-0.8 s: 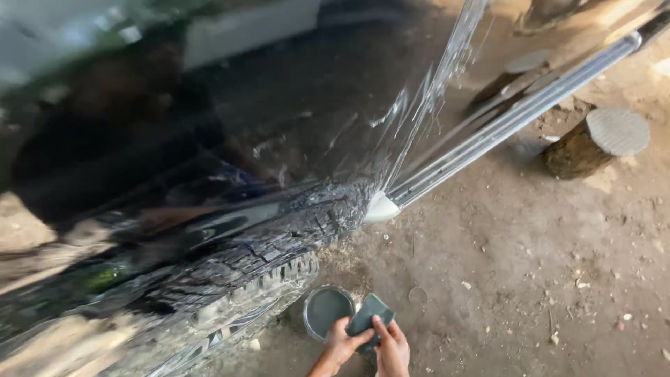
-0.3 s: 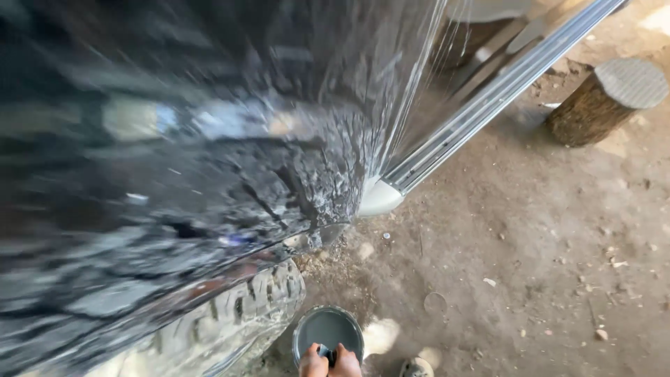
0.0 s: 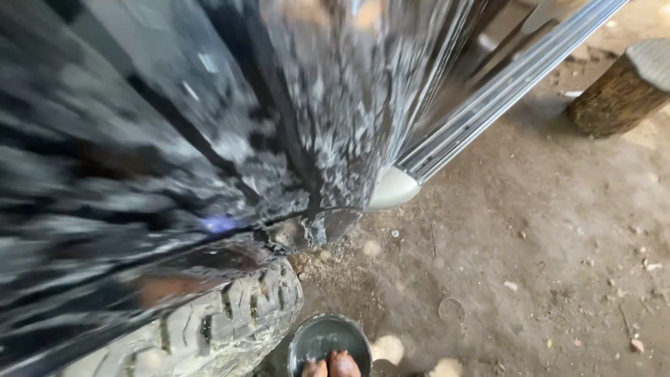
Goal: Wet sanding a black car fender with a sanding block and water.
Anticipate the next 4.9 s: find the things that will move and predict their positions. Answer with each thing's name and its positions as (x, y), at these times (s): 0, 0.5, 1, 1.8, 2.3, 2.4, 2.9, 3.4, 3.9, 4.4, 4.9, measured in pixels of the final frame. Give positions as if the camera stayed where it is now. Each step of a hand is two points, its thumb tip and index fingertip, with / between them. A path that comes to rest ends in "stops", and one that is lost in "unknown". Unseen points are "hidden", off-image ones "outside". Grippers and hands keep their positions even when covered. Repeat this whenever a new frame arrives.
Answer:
dark green sanding block: (353, 342) (392, 303) (449, 246) (485, 49) outside outside hidden hidden hidden hidden hidden
left hand: (326, 346)/(326, 346) (317, 349)/(331, 352) (446, 63)/(376, 130) unknown

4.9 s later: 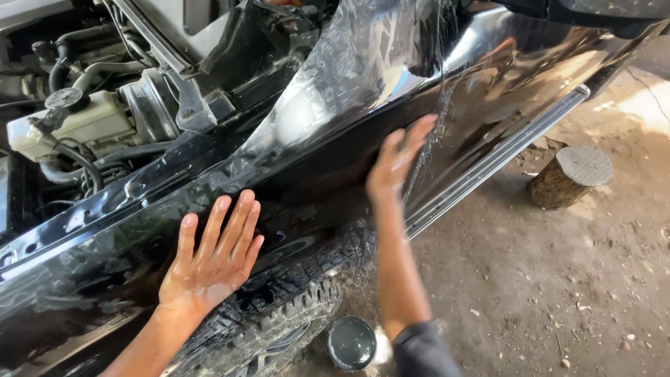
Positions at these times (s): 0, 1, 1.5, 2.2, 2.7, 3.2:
dark green sanding block: hidden (322, 207) (350, 189) (356, 185) (332, 193) (436, 181)
right hand: (397, 132)/(429, 116) (311, 193)/(348, 164) (331, 196)/(365, 165) (341, 189)/(375, 161) (344, 191)/(346, 172) (465, 190)/(447, 175)

